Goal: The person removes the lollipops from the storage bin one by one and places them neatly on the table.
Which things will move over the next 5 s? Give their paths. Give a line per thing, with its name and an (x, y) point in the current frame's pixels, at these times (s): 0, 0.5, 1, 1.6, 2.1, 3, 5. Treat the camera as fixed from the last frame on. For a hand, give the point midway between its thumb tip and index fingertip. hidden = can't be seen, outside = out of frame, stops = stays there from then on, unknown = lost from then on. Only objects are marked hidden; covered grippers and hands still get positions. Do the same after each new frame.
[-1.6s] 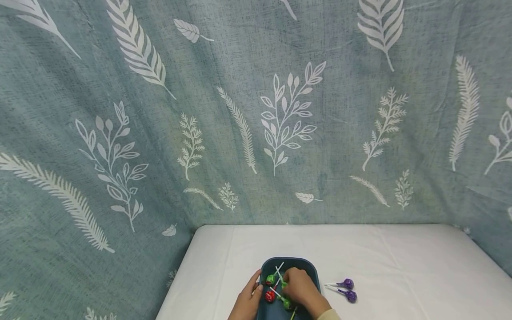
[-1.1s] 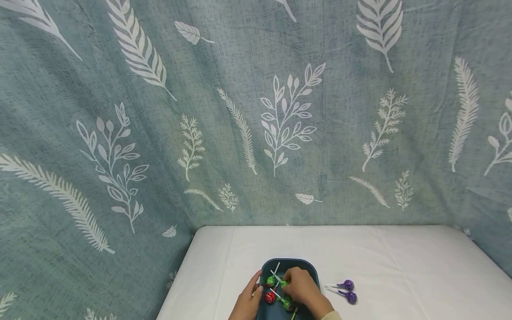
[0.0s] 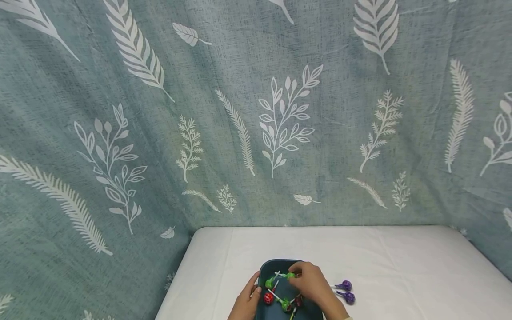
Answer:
green lollipop: (289, 276) (294, 276) (301, 275) (309, 277) (317, 278) (334, 284) hidden
right hand: (295, 272) (299, 271) (306, 271) (313, 271) (320, 272) (337, 277) unknown

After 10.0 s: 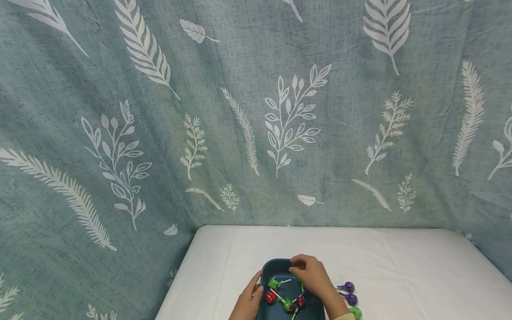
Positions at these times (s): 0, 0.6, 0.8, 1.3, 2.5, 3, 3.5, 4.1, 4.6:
green lollipop: (275, 284) (275, 284) (275, 284) (274, 283) (275, 280) (278, 279) (287, 286) (289, 282) (292, 281)
right hand: (295, 262) (288, 272) (285, 279) (282, 282) (276, 276) (282, 279) (291, 284) (296, 279) (297, 278)

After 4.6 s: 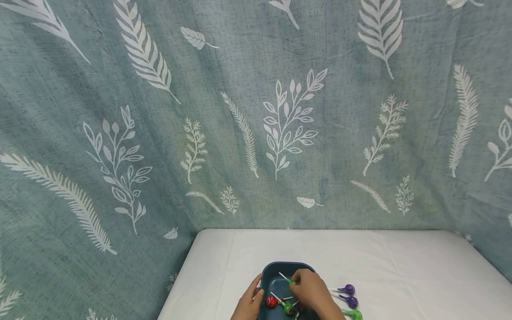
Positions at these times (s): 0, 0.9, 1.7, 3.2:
green lollipop: (292, 283) (298, 281) (308, 285) (336, 298)
right hand: (297, 280) (302, 278) (311, 280) (337, 291)

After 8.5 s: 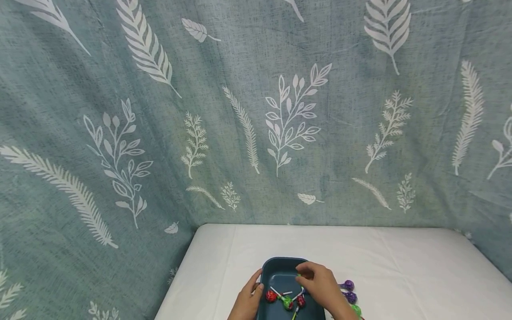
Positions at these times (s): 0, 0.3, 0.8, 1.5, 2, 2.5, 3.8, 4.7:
green and red lollipop: (287, 302) (287, 302) (287, 302) (287, 302) (286, 300) (284, 296) (299, 279) (319, 284)
right hand: (300, 271) (296, 271) (291, 275) (290, 290) (291, 296) (291, 293) (303, 276) (321, 278)

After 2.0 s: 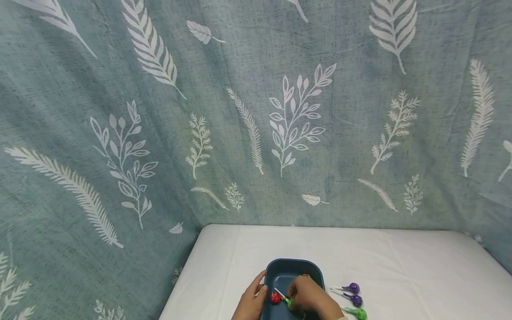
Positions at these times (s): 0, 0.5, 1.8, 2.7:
green and red lollipop: (290, 302) (288, 298) (303, 281) (324, 286)
right hand: (295, 298) (295, 295) (307, 278) (326, 280)

